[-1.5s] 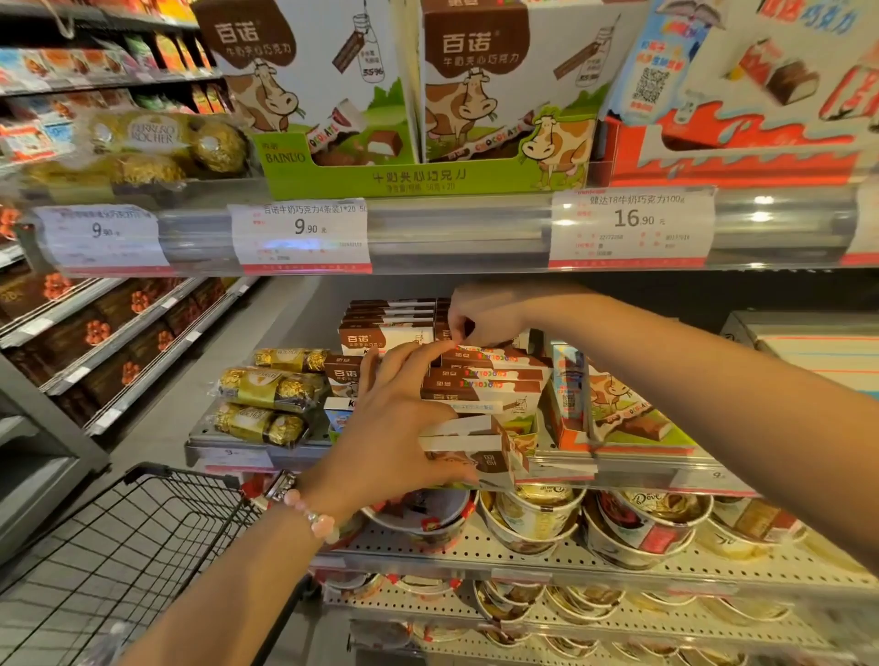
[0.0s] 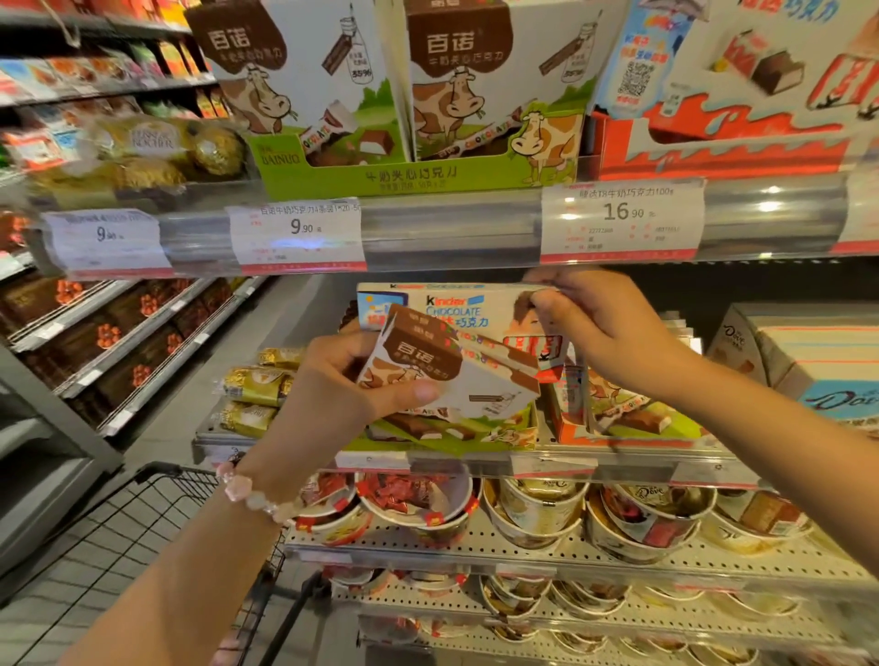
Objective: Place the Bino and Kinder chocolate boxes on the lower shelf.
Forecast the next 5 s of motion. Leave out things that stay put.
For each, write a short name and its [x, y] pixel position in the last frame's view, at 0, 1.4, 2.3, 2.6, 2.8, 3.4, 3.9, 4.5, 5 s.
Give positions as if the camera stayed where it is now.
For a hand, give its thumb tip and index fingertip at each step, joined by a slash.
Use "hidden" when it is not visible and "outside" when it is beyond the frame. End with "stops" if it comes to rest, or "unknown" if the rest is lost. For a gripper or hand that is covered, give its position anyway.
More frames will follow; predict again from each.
brown and white Bino chocolate boxes: [450, 378] [443, 340] [382, 358] [383, 360] [380, 358] [378, 377] [368, 381] stops
Kinder chocolate box: [460, 313] [392, 471] [379, 448] [378, 447] [377, 448] [375, 444] [366, 427] [422, 421] [522, 435]
Kinder chocolate box: hidden [402, 426] [402, 426] [402, 426] [402, 426] [402, 426] [400, 398] [446, 382] [568, 406]
brown and white Bino chocolate boxes: [639, 409] [639, 409] [639, 409] [639, 409] [639, 409] [639, 409] [639, 409] [639, 409] [657, 394]
left hand: [439, 392]/[439, 355] [363, 468]/[370, 439] [363, 434]/[370, 417] [361, 434]/[369, 408] [361, 435]/[370, 409] [355, 430]/[364, 407] [344, 419]/[356, 399] [373, 392]/[368, 355] [488, 416]/[474, 378]
right hand: [537, 289]/[515, 305] [477, 366]/[493, 351] [379, 359]/[370, 324] [383, 354]/[372, 325] [382, 352]/[366, 323] [383, 358]/[362, 325] [403, 383]/[392, 353] [479, 366]/[459, 366] [626, 364]/[612, 318]

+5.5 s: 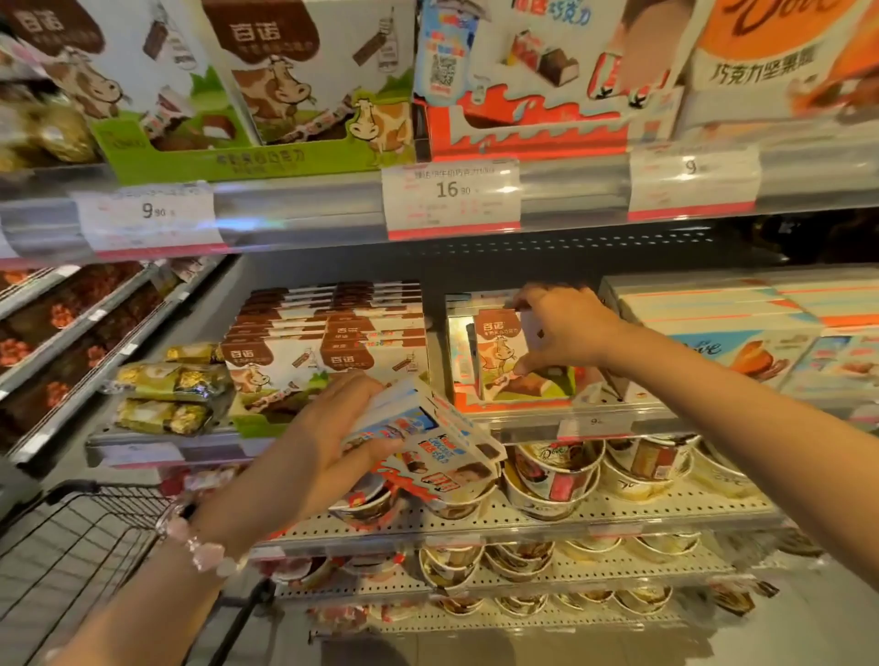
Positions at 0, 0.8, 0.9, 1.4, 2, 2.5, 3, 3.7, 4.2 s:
Kinder chocolate box: [426, 446] [382, 427] [380, 430] [369, 428] [369, 419] [367, 412] [404, 363] [521, 342] [520, 344]
Kinder chocolate box: [442, 419] [376, 393] [375, 396] [368, 395] [370, 386] [370, 379] [422, 340] [519, 322] [519, 329]
brown and white Bino chocolate boxes: [522, 354] [480, 322] [470, 322] [368, 324] [345, 320] [332, 326] [357, 324] [408, 319] [408, 319]
left hand: [405, 438]/[404, 412] [375, 416]/[367, 390] [373, 423]/[367, 397] [366, 421]/[364, 391] [369, 411]/[367, 380] [367, 406]/[366, 372] [403, 337]/[392, 322] [438, 397]/[425, 301] [432, 396]/[425, 304]
right hand: [505, 368]/[506, 302] [482, 313]/[483, 263] [470, 315]/[469, 268] [370, 325]/[361, 289] [363, 302]/[345, 296] [372, 339]/[358, 338] [439, 352]/[423, 311] [516, 320]/[489, 293] [507, 323]/[483, 313]

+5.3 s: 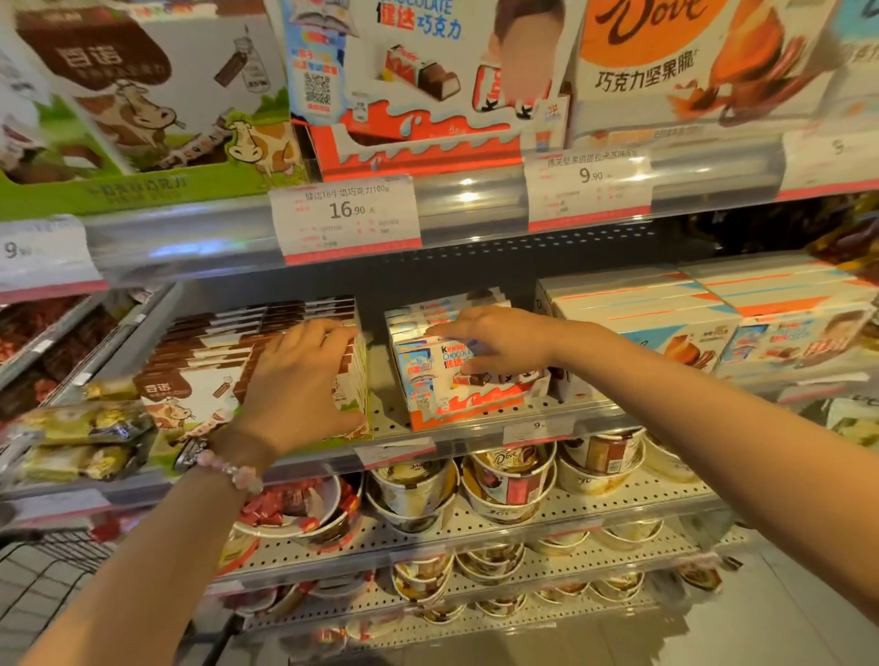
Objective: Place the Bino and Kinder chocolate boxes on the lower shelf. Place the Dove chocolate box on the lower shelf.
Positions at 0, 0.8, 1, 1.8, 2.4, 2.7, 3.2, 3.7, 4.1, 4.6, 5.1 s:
Kinder chocolate box: [794, 339] [794, 339] [794, 339] [804, 344] [817, 312] [692, 326] [491, 328] [468, 357] [461, 364] [454, 362] [454, 362]
left hand: [372, 412]/[359, 324] [423, 376]/[392, 320] [530, 348]/[516, 310] [643, 339]/[627, 296] [648, 343]/[633, 300] [628, 345]/[601, 287] [423, 332]/[423, 314] [417, 361]/[412, 339] [410, 370]/[409, 337] [607, 317]/[597, 306] [697, 342]/[674, 301]
right hand: [459, 363]/[423, 329] [528, 301]/[509, 274] [656, 293]/[653, 292] [767, 343]/[766, 327] [779, 289]/[746, 276] [647, 307]/[611, 284] [530, 318]/[511, 272] [498, 337]/[484, 325] [498, 337]/[476, 311] [698, 289]/[687, 282] [791, 328]/[773, 292]

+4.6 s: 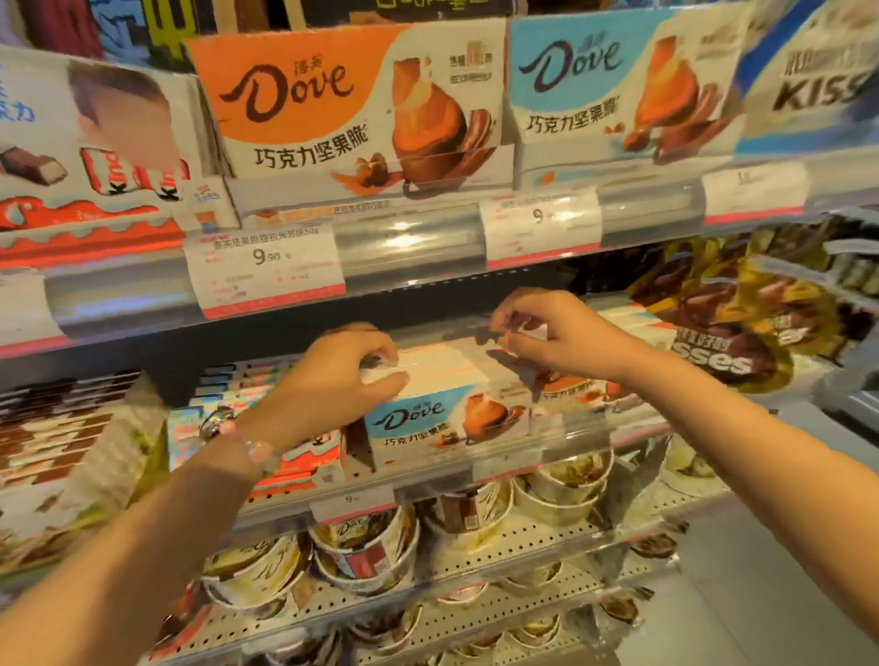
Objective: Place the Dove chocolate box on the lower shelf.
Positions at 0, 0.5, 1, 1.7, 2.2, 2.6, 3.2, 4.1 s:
blue Dove chocolate box: [450, 419] [450, 419] [462, 413] [456, 409] [465, 389] [450, 436] [439, 445] [472, 434]
orange Dove chocolate box: [597, 384] [597, 384] [618, 373] [615, 375] [627, 355] [536, 363] [467, 382] hidden
left hand: [407, 375]/[401, 364] [506, 393]/[486, 352] [529, 381]/[481, 364] [502, 398]/[481, 355] [516, 386]/[501, 350] [511, 434]/[504, 400] [484, 452]/[500, 389] [487, 421]/[516, 375]
right hand: [498, 341]/[489, 333] [603, 371]/[588, 334] [607, 368]/[595, 347] [611, 369]/[599, 350] [627, 337]/[607, 322] [533, 356]/[513, 325] [451, 384]/[429, 352] [527, 385]/[478, 329]

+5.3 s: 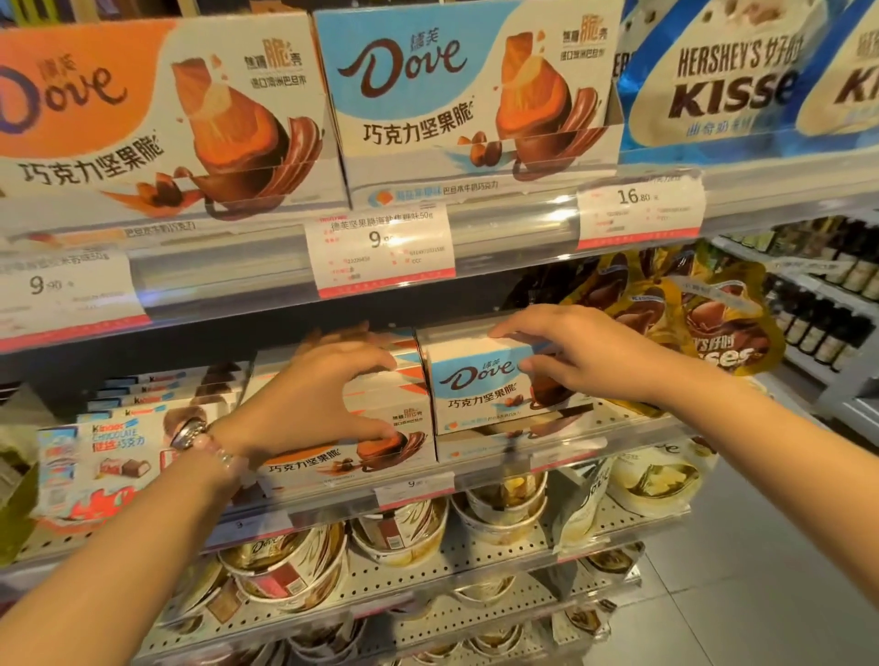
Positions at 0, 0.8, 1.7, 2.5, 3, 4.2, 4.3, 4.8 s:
blue Dove chocolate box: [505, 378] [507, 399] [509, 406] stops
blue Dove chocolate box: hidden hidden [339, 359] [340, 369] [319, 354] [222, 470] [221, 469] [239, 469]
orange Dove chocolate box: hidden hidden [491, 339] [489, 342] [486, 308] [306, 362] [296, 365] [320, 378]
left hand: [403, 425]/[409, 369] [396, 424]/[398, 359] [406, 429]/[384, 370] [359, 355]/[358, 345] [315, 342]/[311, 322] [225, 466]/[228, 416] [225, 467]/[229, 420] [266, 462]/[274, 418]
right hand: [516, 360]/[486, 325] [494, 366]/[486, 337] [492, 335]/[500, 330] [503, 321]/[503, 315] [520, 269]/[534, 265] [305, 325]/[318, 314] [284, 339]/[303, 333] [323, 375]/[319, 371]

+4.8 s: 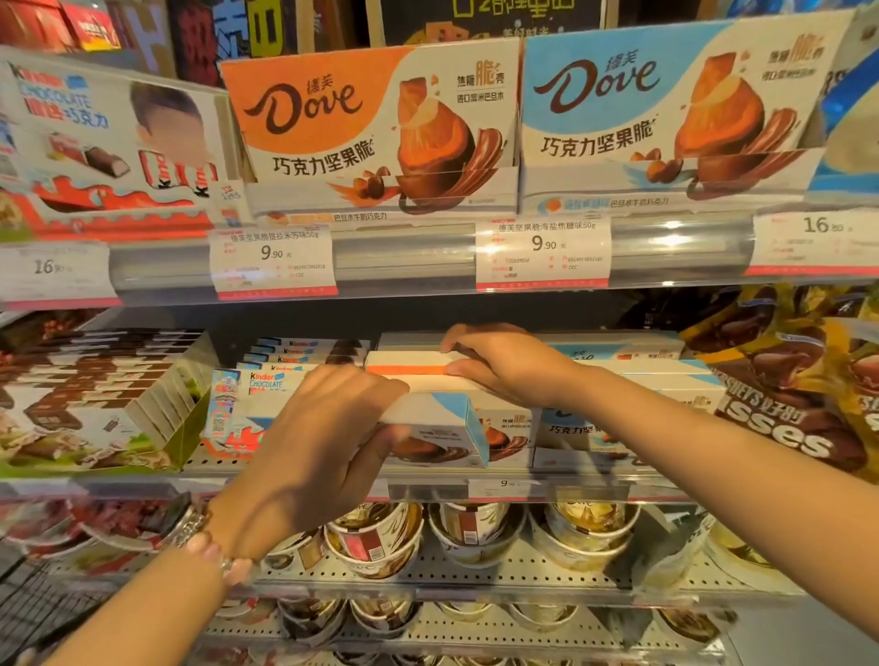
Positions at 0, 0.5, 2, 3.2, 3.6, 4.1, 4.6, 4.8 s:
blue Dove chocolate box: [385, 428] [434, 426] [629, 320] [616, 354] stops
orange Dove chocolate box: [442, 365] [458, 358] stops
blue Dove chocolate box: hidden hidden hidden hidden [458, 337] [453, 333] [449, 328] [477, 321]
left hand: [409, 427]/[418, 391] [453, 415]/[457, 378] [568, 412]/[560, 367] [562, 404]/[554, 351] [524, 426]/[502, 358] [505, 421]/[488, 353] stops
right hand: [446, 363]/[440, 359] [473, 341]/[452, 333] [677, 325]/[676, 286] [658, 359]/[627, 346] [591, 322]/[568, 316] unknown

